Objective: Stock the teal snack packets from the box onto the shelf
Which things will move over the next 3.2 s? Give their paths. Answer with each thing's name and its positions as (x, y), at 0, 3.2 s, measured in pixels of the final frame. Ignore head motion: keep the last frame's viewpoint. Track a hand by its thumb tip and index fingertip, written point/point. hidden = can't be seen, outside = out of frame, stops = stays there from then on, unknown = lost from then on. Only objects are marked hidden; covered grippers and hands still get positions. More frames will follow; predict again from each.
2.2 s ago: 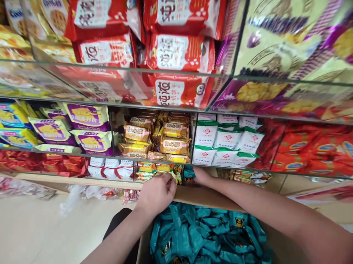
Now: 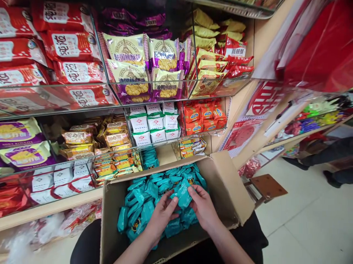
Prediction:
left hand: (176, 197)/(175, 191) (129, 169)/(130, 174)
right hand: (190, 186)/(188, 189) (156, 154)/(157, 154)

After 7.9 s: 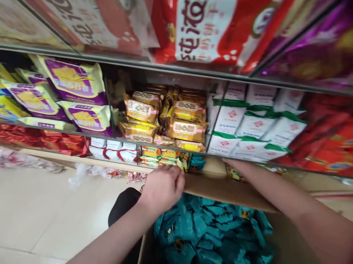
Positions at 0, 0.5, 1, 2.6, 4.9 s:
left hand: (181, 173)/(177, 180) (179, 174)/(177, 181) (179, 172)/(176, 178) (247, 242)/(232, 258) (188, 171)/(180, 174)

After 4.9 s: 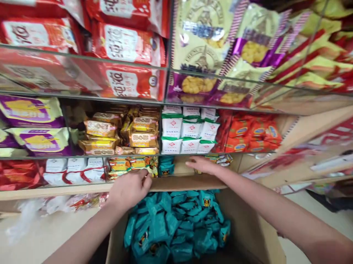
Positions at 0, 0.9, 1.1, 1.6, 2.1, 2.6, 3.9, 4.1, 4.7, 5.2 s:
teal snack packet: hidden (193, 230) (191, 241) (193, 240) (192, 240) (198, 235) (185, 151) (186, 151) (184, 151) (181, 152)
left hand: (152, 175)/(148, 181) (193, 228)/(191, 213) (194, 223)/(192, 226) (190, 221)/(191, 217) (190, 220)/(190, 216) (193, 215)/(194, 212) (191, 153)/(190, 151) (190, 154)/(191, 148) unknown
right hand: (191, 165)/(192, 162) (199, 247)/(197, 220) (199, 244)/(195, 226) (211, 221)/(202, 231) (209, 223)/(204, 235) (222, 219)/(210, 224) (246, 236)/(249, 250) (245, 232)/(247, 247) (239, 229)/(237, 235) (224, 206)/(219, 205)

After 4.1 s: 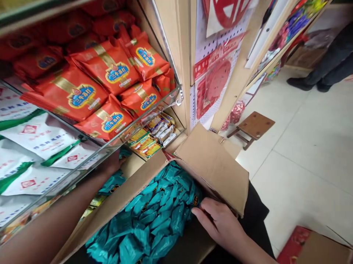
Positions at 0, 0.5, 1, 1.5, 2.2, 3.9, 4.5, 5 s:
teal snack packet: (125, 153) (121, 157) (117, 161) (117, 161) (117, 161) hidden hidden hidden
right hand: (195, 211)/(203, 222) (192, 209)/(194, 213) (179, 187)/(176, 188) outside outside (163, 245)/(160, 242) (164, 245)/(161, 241) (190, 200)/(183, 189)

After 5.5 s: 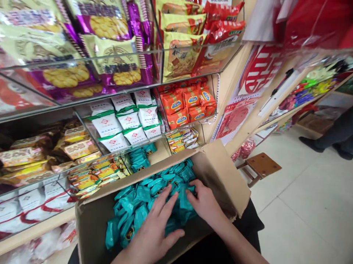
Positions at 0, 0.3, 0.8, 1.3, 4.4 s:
teal snack packet: (185, 197) (171, 207) (175, 225) (171, 216) hidden
left hand: (173, 224)/(177, 195) (174, 217)/(174, 193) (169, 217)/(175, 208) (172, 219)/(170, 193) (165, 145)/(162, 146)
right hand: (189, 190)/(189, 185) (181, 194)/(180, 203) (178, 201)/(187, 215) (174, 227)/(175, 222) (192, 183)/(191, 172)

